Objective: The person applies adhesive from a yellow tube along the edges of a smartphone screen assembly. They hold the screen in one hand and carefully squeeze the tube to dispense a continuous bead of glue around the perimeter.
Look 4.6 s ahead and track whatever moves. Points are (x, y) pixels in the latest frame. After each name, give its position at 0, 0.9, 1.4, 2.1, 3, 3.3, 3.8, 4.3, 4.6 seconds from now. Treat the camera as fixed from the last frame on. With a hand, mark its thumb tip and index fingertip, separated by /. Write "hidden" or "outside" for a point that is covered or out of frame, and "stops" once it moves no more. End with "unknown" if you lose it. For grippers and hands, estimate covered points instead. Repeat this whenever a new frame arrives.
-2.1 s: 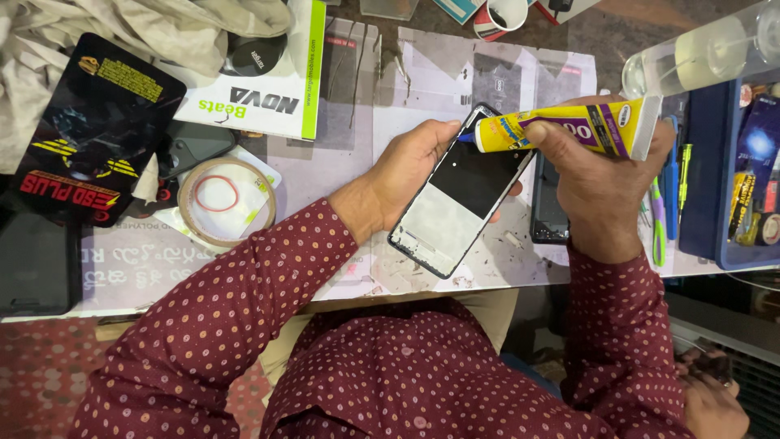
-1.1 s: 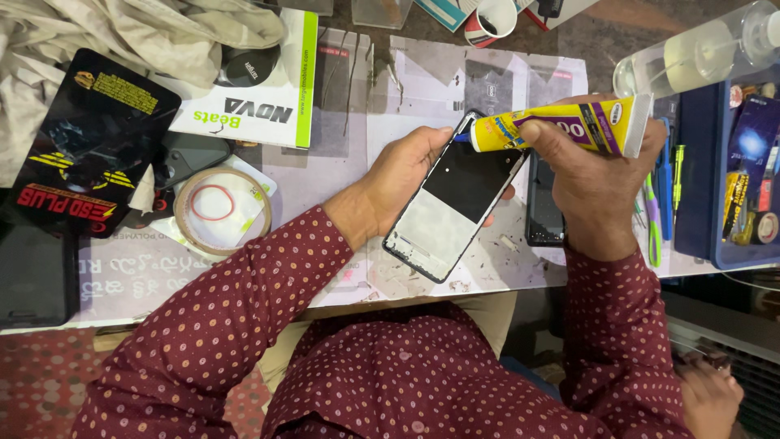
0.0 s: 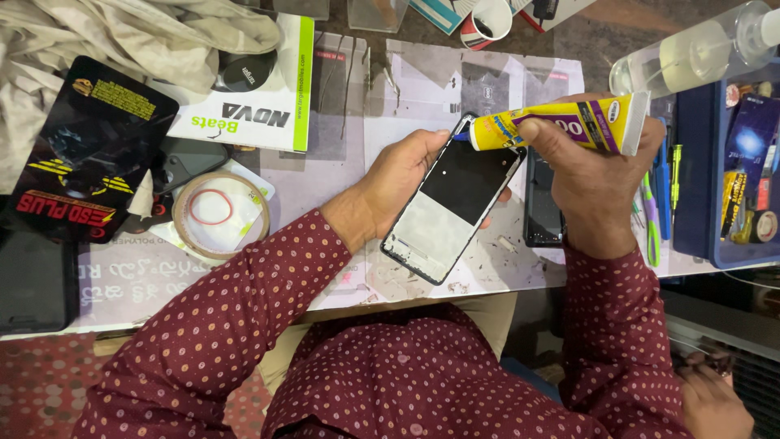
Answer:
right hand: (525, 121)/(546, 119) (526, 118)/(552, 117) (530, 116)/(552, 112) (531, 111)/(554, 106) (535, 110)/(560, 107) (530, 109)/(553, 107) (533, 111)/(557, 108) (533, 112)/(554, 115) (538, 109)/(563, 108)

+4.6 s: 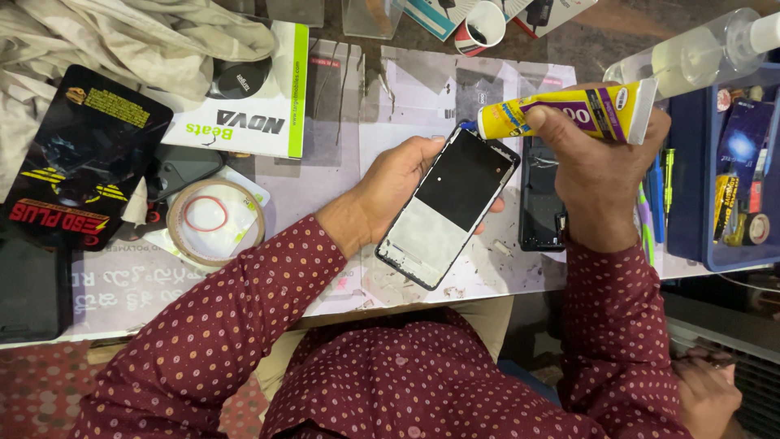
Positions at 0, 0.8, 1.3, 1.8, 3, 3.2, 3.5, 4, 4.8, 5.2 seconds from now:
right hand: (534, 109)/(559, 108) (536, 99)/(600, 88) (532, 110)/(553, 110) (537, 108)/(568, 104) (534, 96)/(558, 96) (536, 96)/(566, 89) (541, 99)/(565, 95) (541, 99)/(565, 93) (539, 102)/(560, 102) (545, 109)/(595, 96)

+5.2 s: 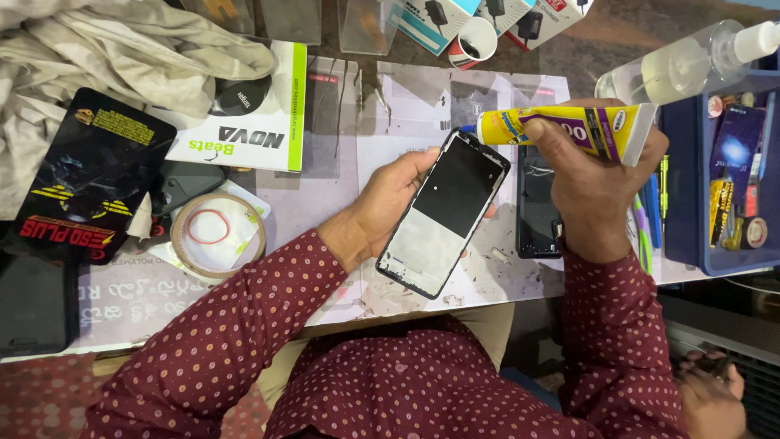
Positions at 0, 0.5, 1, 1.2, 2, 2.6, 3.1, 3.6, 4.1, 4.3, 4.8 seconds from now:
yellow glue tube: (565, 129) (562, 129) (567, 132) (567, 133) (569, 134) (580, 139) (584, 138) (584, 142) (586, 146) stops
right hand: (536, 124)/(584, 111) (531, 123)/(572, 112) (534, 124)/(561, 122) (534, 125)/(558, 124) (534, 125)/(560, 124) (547, 135)/(586, 120) (549, 132)/(580, 118) (551, 134)/(624, 110) (552, 135)/(589, 119) (548, 138)/(584, 123) (552, 141)/(602, 123)

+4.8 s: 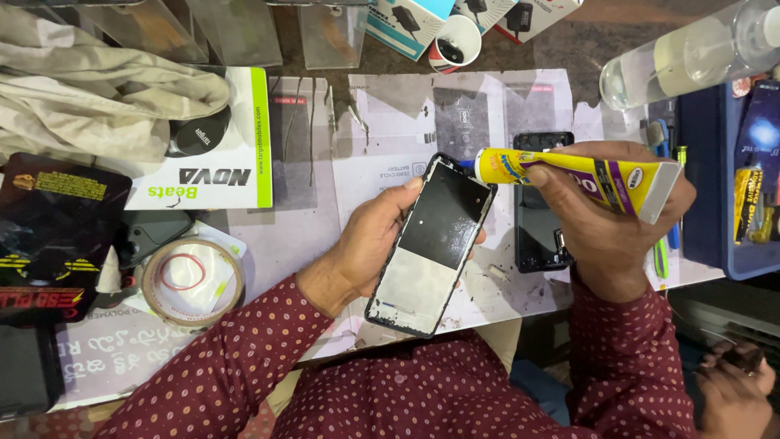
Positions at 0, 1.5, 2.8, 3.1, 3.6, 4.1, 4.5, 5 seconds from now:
yellow glue tube: (576, 177) (587, 184) (593, 186) (594, 187) (662, 160) (606, 198) (596, 197) (590, 213)
right hand: (538, 165)/(594, 146) (547, 172)/(627, 163) (548, 176)/(590, 159) (554, 176)/(586, 162) (652, 157)/(649, 158) (574, 187)/(608, 180) (561, 187)/(598, 182) (547, 192)/(600, 185)

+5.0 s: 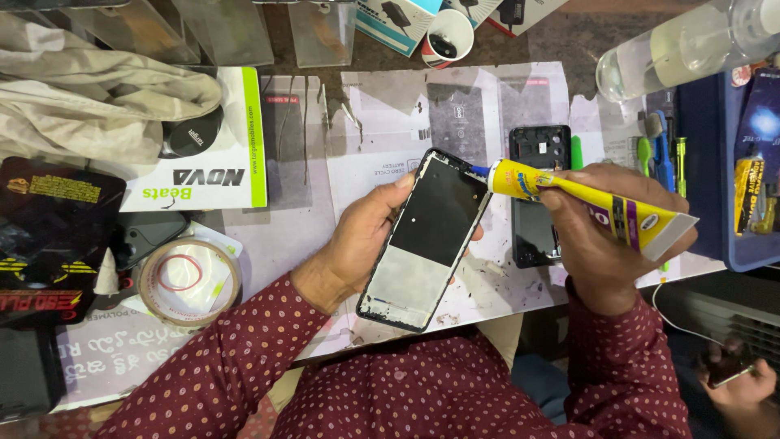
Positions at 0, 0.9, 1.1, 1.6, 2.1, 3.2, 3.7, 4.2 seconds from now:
yellow glue tube: (589, 205) (591, 202) (594, 202) (592, 202) (619, 197) (598, 186) (601, 190) (608, 195)
right hand: (544, 184)/(599, 175) (546, 181)/(603, 171) (550, 184)/(600, 176) (550, 185)/(631, 185) (580, 178)/(617, 174) (557, 175)/(593, 171) (561, 178)/(596, 174) (569, 182)/(606, 173)

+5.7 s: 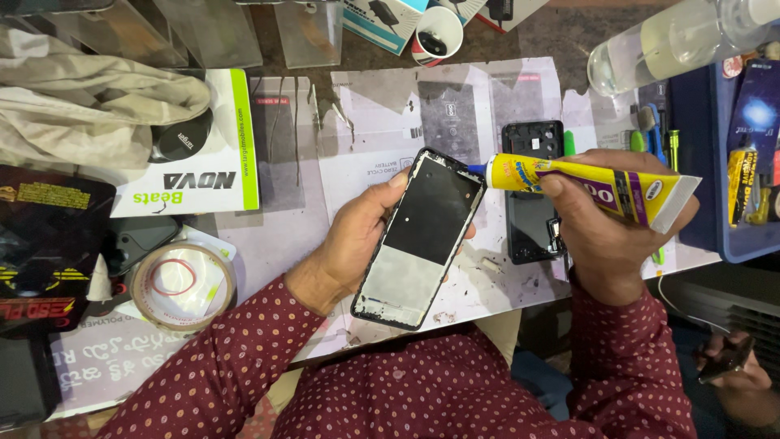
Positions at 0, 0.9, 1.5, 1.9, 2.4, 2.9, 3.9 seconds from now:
right hand: (549, 177)/(598, 163) (549, 178)/(599, 165) (542, 171)/(579, 165) (544, 173)/(583, 168) (549, 176)/(621, 168) (553, 180)/(636, 176) (554, 183)/(613, 171)

